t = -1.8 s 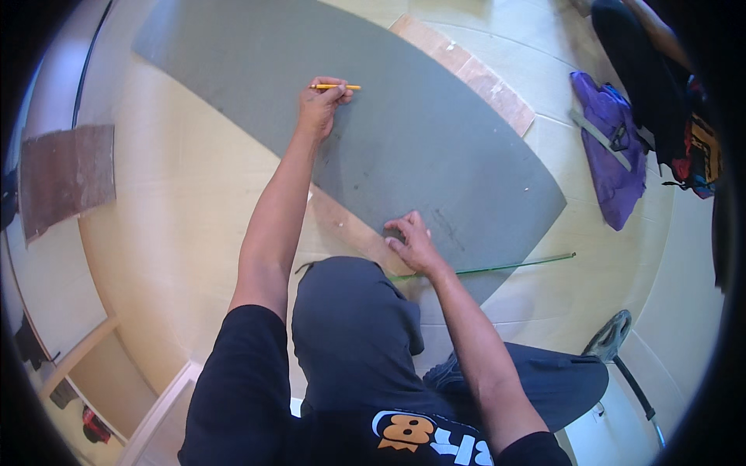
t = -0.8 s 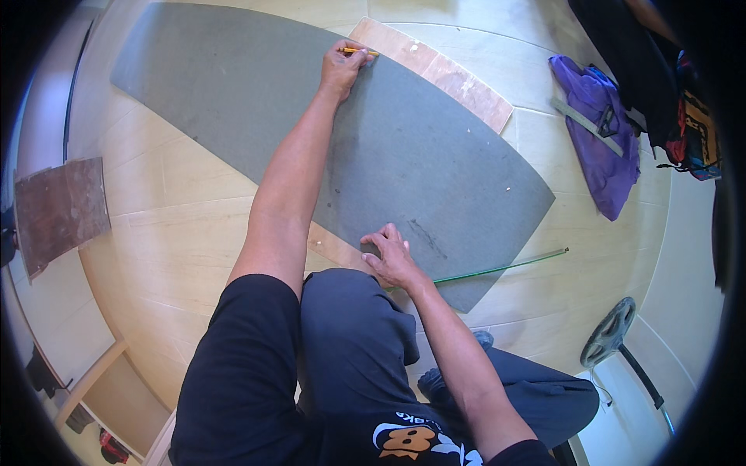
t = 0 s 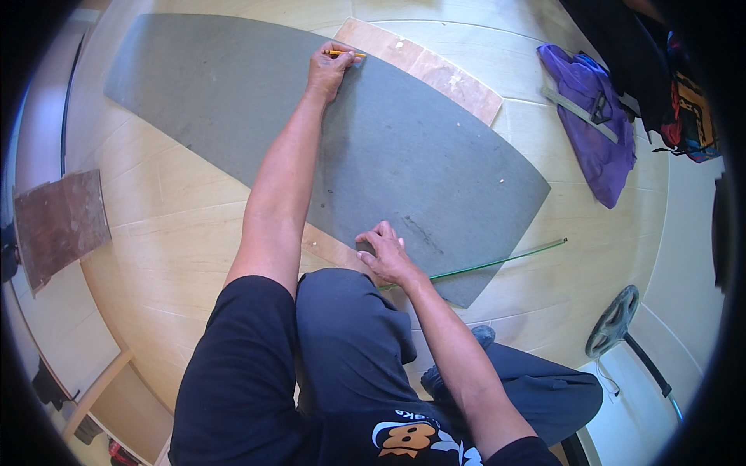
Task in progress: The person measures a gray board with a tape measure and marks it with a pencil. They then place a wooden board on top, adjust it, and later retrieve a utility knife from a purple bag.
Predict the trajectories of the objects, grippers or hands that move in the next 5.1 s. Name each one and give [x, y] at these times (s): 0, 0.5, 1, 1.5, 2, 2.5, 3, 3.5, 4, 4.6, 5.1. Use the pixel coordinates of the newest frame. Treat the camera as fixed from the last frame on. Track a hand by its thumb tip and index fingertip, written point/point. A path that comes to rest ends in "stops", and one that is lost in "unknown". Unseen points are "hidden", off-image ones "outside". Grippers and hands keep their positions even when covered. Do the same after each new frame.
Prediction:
yellow pencil: [344, 54] [349, 54] [346, 53] [339, 49] [394, 146] [396, 189] [399, 188] [384, 189] [254, 255] hidden hidden
long gray board: [338, 134] [338, 134] [338, 134] [338, 134] [338, 134] [338, 134] [338, 134] [338, 134] [352, 149] [342, 140] [336, 156]
tape measure with green blade: [476, 268] [476, 268] [476, 268] [476, 268] [476, 268] [476, 268] [476, 268] [476, 268] [476, 268] [476, 268] [446, 314]
left hand: [355, 53]/[351, 51] [354, 53]/[352, 51] [354, 52]/[351, 50] [345, 47]/[343, 45] [388, 132]/[384, 138] [381, 215]/[381, 186] [386, 212]/[386, 185] [390, 202]/[381, 185] [267, 252]/[254, 252] [280, 216]/[249, 209] [313, 271]/[314, 274]

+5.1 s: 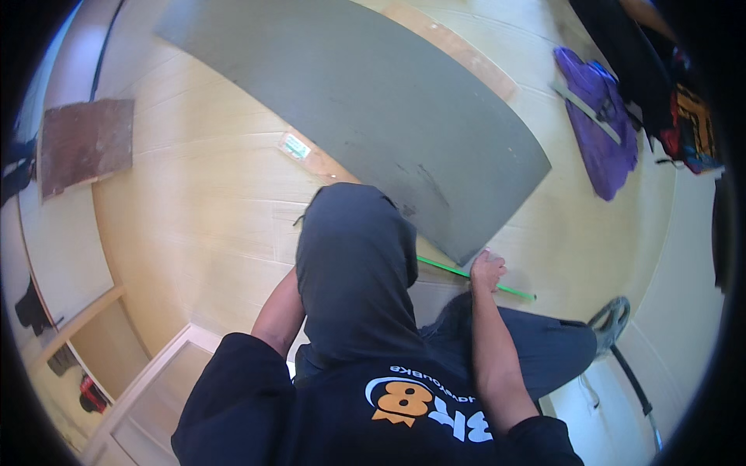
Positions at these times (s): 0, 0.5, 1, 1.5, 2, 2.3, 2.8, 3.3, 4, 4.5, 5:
long gray board: [367, 105] [370, 94] [376, 102] [365, 100] [384, 104] [390, 107] [412, 105] [358, 104] [308, 78] [320, 81] [314, 78]
plywood board with a label: [457, 49] [457, 49] [457, 49] [457, 49] [457, 49] [457, 49] [457, 49] [457, 49] [457, 49] [452, 72] [451, 72]
tape measure with green blade: [443, 267] [441, 262] [423, 261] [405, 264] [420, 279] stops
left hand: [324, 213]/[324, 220] [319, 230]/[326, 238] [377, 219]/[385, 230] [342, 241]/[327, 234] [394, 225]/[376, 229] [399, 217]/[386, 223] [387, 210]/[374, 216] [378, 216]/[386, 227] [354, 192]/[349, 191] [356, 186]/[345, 192] [353, 193]/[339, 200]
right hand: [485, 249]/[500, 262] [480, 230]/[499, 234] [427, 247]/[432, 248] [530, 165]/[548, 141] [535, 155]/[540, 150] [556, 150]/[557, 146] [571, 133]/[570, 129] [519, 190]/[525, 194] [453, 113]/[461, 102] [481, 98]/[502, 71] [488, 98]/[503, 88]

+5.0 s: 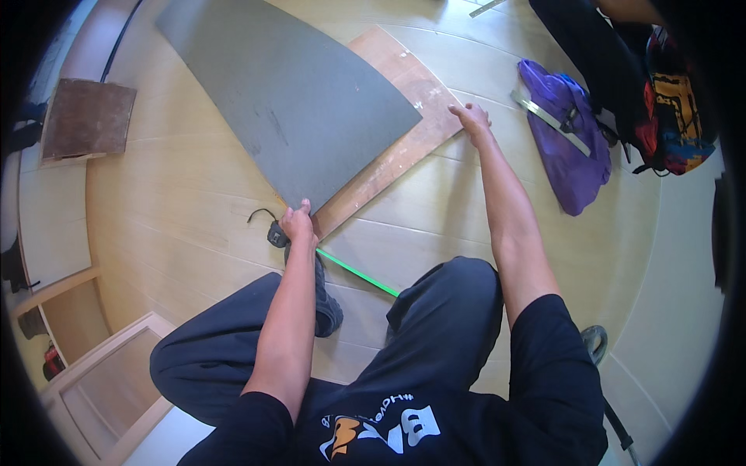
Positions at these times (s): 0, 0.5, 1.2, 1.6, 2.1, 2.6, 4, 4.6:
yellow pencil: [286, 202] [286, 202] [286, 202] [286, 202] [286, 202] [286, 202] [258, 143] [264, 159]
long gray board: [286, 87] [286, 89] [303, 88] [310, 92] [287, 109] stops
plywood board with a label: [414, 87] [426, 88] [500, 154] [534, 193] [488, 181] [411, 161] stops
left hand: [307, 198]/[296, 206] [305, 197]/[295, 204] [328, 190]/[324, 195] [349, 200]/[344, 205] [351, 216]/[377, 232] [326, 197]/[326, 196] [260, 156]/[262, 159] [291, 171]/[289, 165]
right hand: [450, 112]/[467, 105] [418, 131]/[418, 130] [573, 176]/[570, 165] [607, 216]/[597, 210] [570, 194]/[561, 184] [481, 182]/[473, 179] [485, 178]/[476, 185] [482, 183]/[488, 189]

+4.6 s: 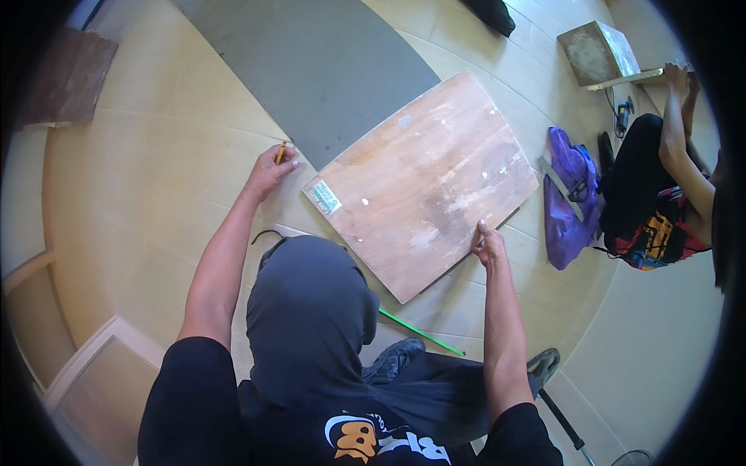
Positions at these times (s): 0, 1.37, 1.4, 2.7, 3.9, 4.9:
yellow pencil: [281, 153] [313, 237] [313, 238] [312, 239] [305, 218] [221, 169]
left hand: [296, 166]/[294, 158] [328, 240]/[311, 234] [328, 240]/[311, 234] [331, 238]/[314, 229] [328, 221]/[300, 197] [227, 165]/[217, 165]
right hand: [481, 219]/[482, 224] [475, 220]/[484, 225] [475, 220]/[484, 225] [479, 218]/[488, 219] [479, 222]/[483, 222] [399, 173]/[421, 146]

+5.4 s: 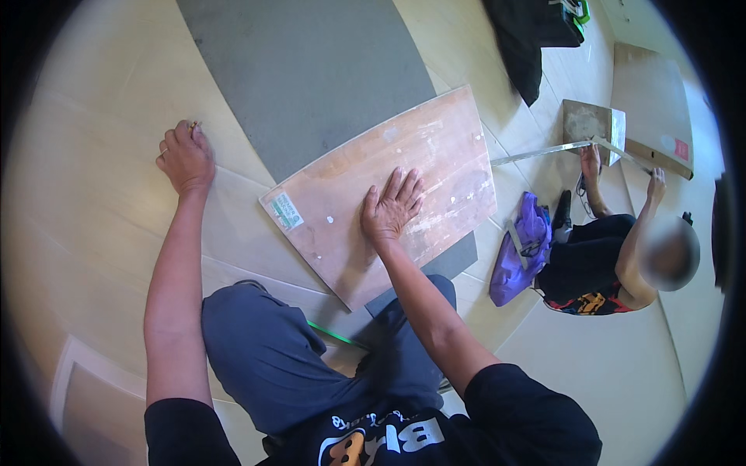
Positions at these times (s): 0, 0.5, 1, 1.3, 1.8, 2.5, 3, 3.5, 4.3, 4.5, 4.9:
right hand: [373, 192]/[401, 171] [376, 150]/[393, 111] [374, 152]/[393, 116] [374, 151]/[392, 115] [375, 153]/[394, 117] [438, 212]/[467, 216] [445, 240]/[456, 244] [444, 242]/[457, 244] [445, 241]/[457, 244] [446, 241]/[458, 243] [426, 257]/[430, 261]

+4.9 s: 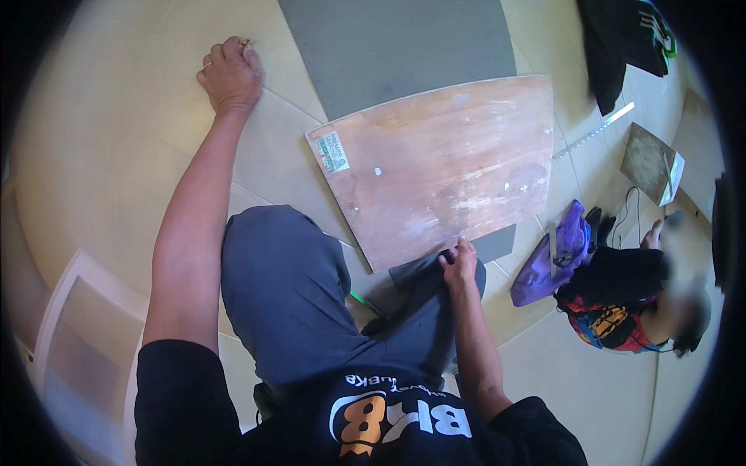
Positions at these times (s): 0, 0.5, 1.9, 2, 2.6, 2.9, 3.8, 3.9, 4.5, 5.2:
yellow pencil: [245, 43] [247, 41] [247, 43] [247, 43] [249, 46] [246, 51] [238, 52] [237, 48] [227, 51] [223, 57]
right hand: [462, 235]/[464, 240] [387, 271]/[379, 271] [385, 270]/[384, 271] [385, 271]/[384, 272] [383, 270]/[381, 273] [416, 223]/[416, 217] [412, 110]/[427, 93] [413, 108]/[429, 93] [468, 121]/[518, 99] [464, 124]/[512, 102]

